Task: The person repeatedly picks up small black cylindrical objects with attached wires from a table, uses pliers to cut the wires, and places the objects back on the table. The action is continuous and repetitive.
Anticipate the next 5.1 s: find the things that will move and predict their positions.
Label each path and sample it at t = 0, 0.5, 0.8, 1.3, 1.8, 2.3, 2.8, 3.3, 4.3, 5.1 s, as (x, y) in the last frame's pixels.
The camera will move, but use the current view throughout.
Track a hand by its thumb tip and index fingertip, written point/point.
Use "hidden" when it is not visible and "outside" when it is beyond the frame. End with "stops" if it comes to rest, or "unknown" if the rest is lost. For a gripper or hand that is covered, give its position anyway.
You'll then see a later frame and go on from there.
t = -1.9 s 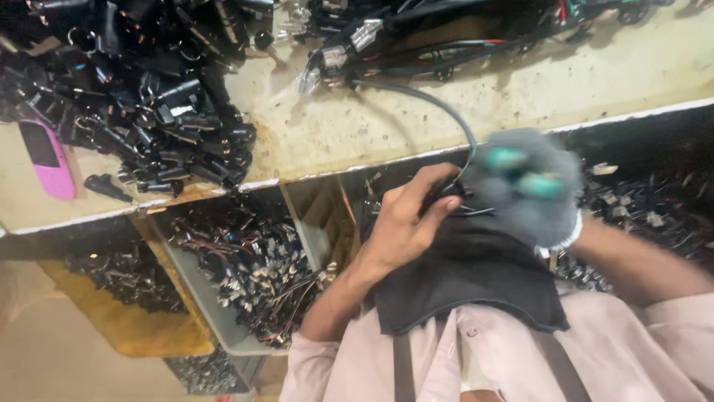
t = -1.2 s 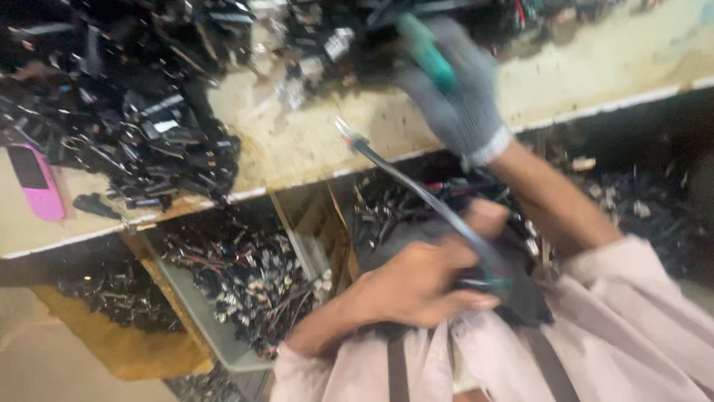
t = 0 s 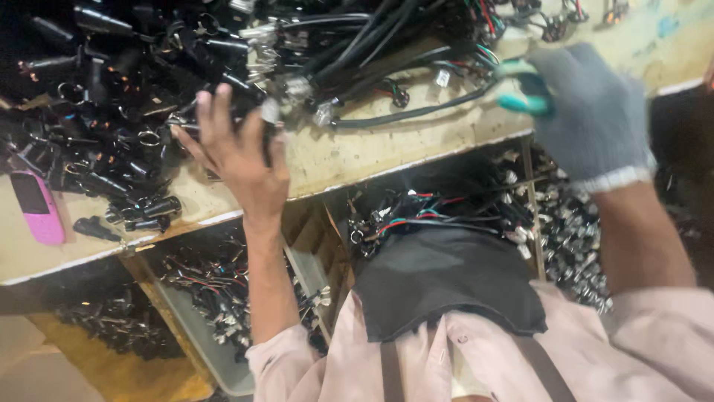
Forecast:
teal-handled pliers: (531, 88) (512, 133) (516, 123) (457, 250) (555, 152) (470, 34) (411, 177) (459, 151) (356, 29) (370, 129)
black cylindrical switch barrel: (248, 132) (375, 204) (419, 195) (418, 213) (416, 217) hidden hidden hidden hidden hidden
black cable with colored wires: hidden (467, 87) (474, 82) (416, 129) (413, 134) hidden hidden hidden hidden hidden
black cylindrical switch barrel: hidden hidden hidden hidden hidden hidden (244, 144) (383, 198) hidden hidden
black cable with colored wires: hidden hidden hidden hidden hidden hidden (357, 114) (383, 140) hidden hidden
left hand: (276, 128)/(264, 116) (387, 190)/(387, 186) (422, 204)/(432, 177) (426, 196)/(440, 191) (426, 219)/(428, 201) (423, 247)/(440, 200) (272, 165)/(261, 138) (373, 196)/(388, 180) (423, 254)/(440, 200) (261, 153)/(233, 139)
right hand: (540, 84)/(551, 64) (510, 132)/(519, 119) (500, 126)/(504, 80) (449, 229)/(427, 204) (475, 172)/(474, 172) (404, 47)/(405, 38) (414, 152)/(408, 143) (406, 159)/(407, 152) (350, 57)/(341, 33) (378, 94)/(381, 56)

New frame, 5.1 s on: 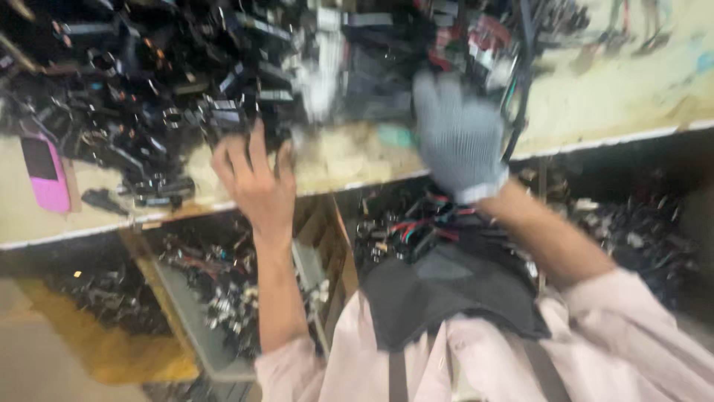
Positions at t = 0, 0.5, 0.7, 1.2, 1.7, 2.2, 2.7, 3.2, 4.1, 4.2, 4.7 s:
teal-handled pliers: (404, 134) (474, 72) (471, 75) (585, 110) (390, 102) (500, 104) (591, 141) (554, 115) (663, 212) (633, 207) (555, 138)
black cylindrical switch barrel: hidden (262, 156) (259, 164) (339, 215) (378, 178) (297, 176) (420, 153) (457, 215) (440, 234) (440, 234) hidden
black cable with colored wires: hidden hidden hidden hidden hidden hidden (533, 54) (544, 51) (394, 129) (406, 135) hidden
left hand: (286, 145)/(261, 127) (271, 170)/(260, 149) (280, 163)/(250, 151) (334, 221)/(332, 186) (400, 169)/(387, 157) (309, 151)/(311, 160) (453, 159)/(430, 131) (464, 218)/(468, 192) (458, 229)/(459, 206) (458, 240)/(457, 210) (365, 206)/(359, 180)
right hand: (416, 100)/(428, 62) (487, 92)/(490, 47) (419, 101)/(408, 63) (448, 104)/(436, 82) (469, 102)/(457, 72) (422, 143)/(407, 91) (556, 134)/(568, 119) (565, 122)/(578, 108) (506, 238)/(513, 233) (513, 221)/(511, 218) (533, 134)/(550, 111)

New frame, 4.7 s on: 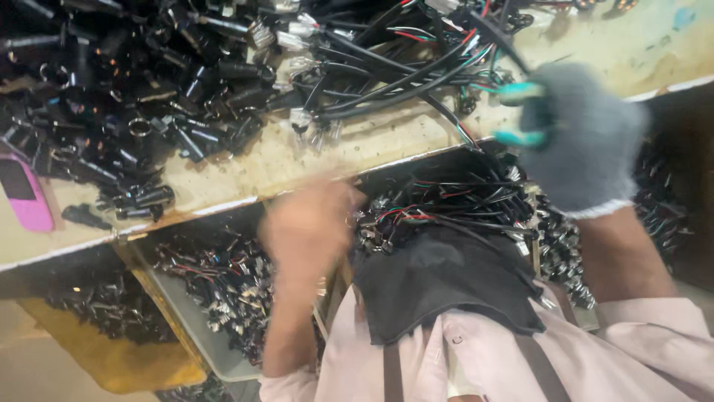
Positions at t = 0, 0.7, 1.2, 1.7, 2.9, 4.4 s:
teal-handled pliers: (522, 114) (477, 119) (492, 146) (505, 154) (409, 166) (422, 273)
black cylindrical switch barrel: hidden (232, 140) (379, 218) (401, 199) (387, 263) hidden
black cable with colored wires: (496, 39) (416, 78) (410, 78) hidden (477, 258) hidden
black cable with colored wires: hidden hidden hidden hidden (364, 104) (363, 141)
left hand: (344, 199)/(334, 174) (251, 145)/(224, 126) (391, 207)/(397, 200) (414, 190)/(429, 170) (366, 231)/(369, 204) (418, 210)/(417, 179)
right hand: (502, 112)/(514, 86) (486, 125)/(491, 96) (499, 131)/(498, 121) (465, 155)/(461, 134) (422, 156)/(412, 121) (429, 275)/(406, 241)

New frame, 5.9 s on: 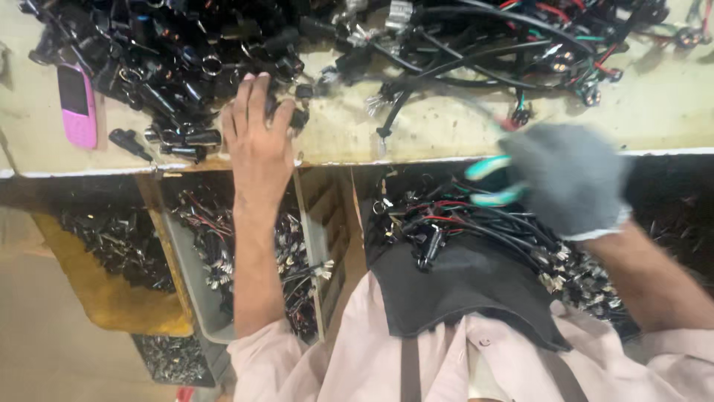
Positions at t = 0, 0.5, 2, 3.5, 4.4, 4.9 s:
teal-handled pliers: (496, 182) (513, 252) (569, 133) (649, 165) (537, 138) (600, 172)
black cylindrical switch barrel: (273, 108) (445, 203) hidden hidden hidden hidden
black cylindrical switch barrel: hidden hidden (328, 91) (474, 216) hidden hidden
black cable with colored wires: hidden hidden (467, 94) (477, 108) hidden hidden
black cylindrical switch barrel: hidden hidden hidden hidden (320, 40) (471, 196)
black cable with colored wires: hidden hidden hidden hidden (521, 62) (559, 82)
left hand: (286, 127)/(288, 98) (450, 207)/(457, 186) (341, 97)/(347, 70) (490, 229)/(489, 195) (333, 67)/(315, 52) (474, 197)/(487, 184)
right hand: (518, 156)/(507, 132) (486, 195)/(492, 187) (580, 128)/(587, 105) (576, 187)/(560, 174) (545, 141)/(563, 127) (521, 188)/(526, 161)

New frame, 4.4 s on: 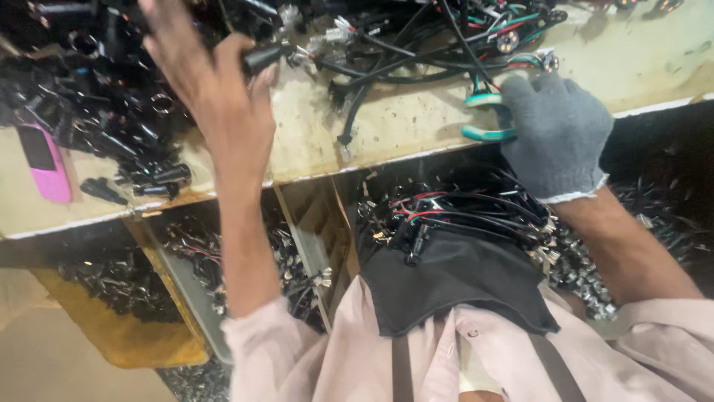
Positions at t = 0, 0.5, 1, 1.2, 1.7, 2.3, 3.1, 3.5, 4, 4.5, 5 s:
teal-handled pliers: (493, 117) (553, 144) (603, 174) (463, 225) (688, 182) (621, 113) (505, 134) (549, 191) (595, 173) (560, 99) (512, 37)
black cylindrical switch barrel: (261, 58) (437, 186) (436, 200) (418, 210) (447, 216) (463, 214) hidden hidden hidden hidden hidden
black cable with colored wires: (463, 45) (499, 61) (373, 128) (361, 134) (367, 148) (396, 178) hidden hidden hidden hidden hidden
black cylindrical switch barrel: hidden hidden hidden hidden hidden hidden (248, 112) (442, 188) (433, 204) (431, 205) hidden
black cable with colored wires: hidden hidden hidden hidden hidden hidden (447, 69) (428, 87) (403, 111) (410, 116) hidden
left hand: (279, 82)/(259, 71) (439, 187)/(451, 171) (433, 193)/(449, 182) (429, 194)/(448, 186) (432, 207)/(456, 204) (455, 231)/(466, 183) (265, 126)/(260, 100) (442, 191)/(454, 171) (441, 202)/(448, 178) (440, 218)/(440, 174) (378, 204)/(378, 176)
right hand: (502, 118)/(515, 103) (482, 171)/(482, 144) (484, 178)/(473, 169) (469, 225)/(458, 196) (494, 237)/(503, 227) (484, 131)/(496, 104) (507, 121)/(518, 105) (492, 181)/(485, 166) (483, 184)/(487, 183) (452, 126)/(462, 116) (530, 50)/(526, 33)

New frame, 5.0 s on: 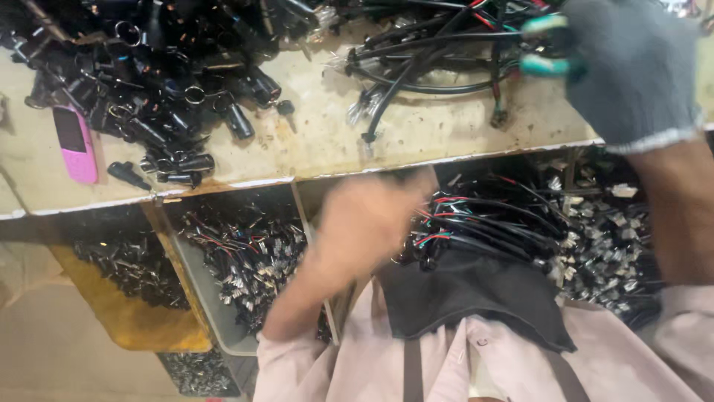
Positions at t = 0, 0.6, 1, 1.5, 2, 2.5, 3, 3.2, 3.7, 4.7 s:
teal-handled pliers: (549, 47) (560, 74) (583, 71) (629, 85) (524, 130) (476, 243) (622, 197) (595, 130) (531, 159) (459, 269)
black cylindrical switch barrel: hidden (278, 17) (337, 134) (478, 130) (449, 189) (440, 200) (437, 222) (448, 231) hidden hidden
black cable with colored wires: hidden hidden hidden hidden (437, 84) (407, 130) (381, 154) (396, 152) hidden hidden
left hand: (399, 207)/(401, 179) (288, 29)/outside (332, 113)/(343, 72) (502, 131)/(487, 100) (459, 207)/(464, 164) (451, 200)/(458, 184) (454, 227)/(458, 203) (462, 241)/(455, 186) (322, 120)/(307, 91) (459, 210)/(464, 170)
right hand: (567, 61)/(564, 43) (577, 80)/(578, 68) (538, 84)/(541, 73) (572, 94)/(583, 89) (540, 124)/(557, 108) (469, 219)/(460, 201) (478, 221)/(484, 205) (466, 196)/(473, 177) (514, 144)/(527, 136) (472, 230)/(466, 213)

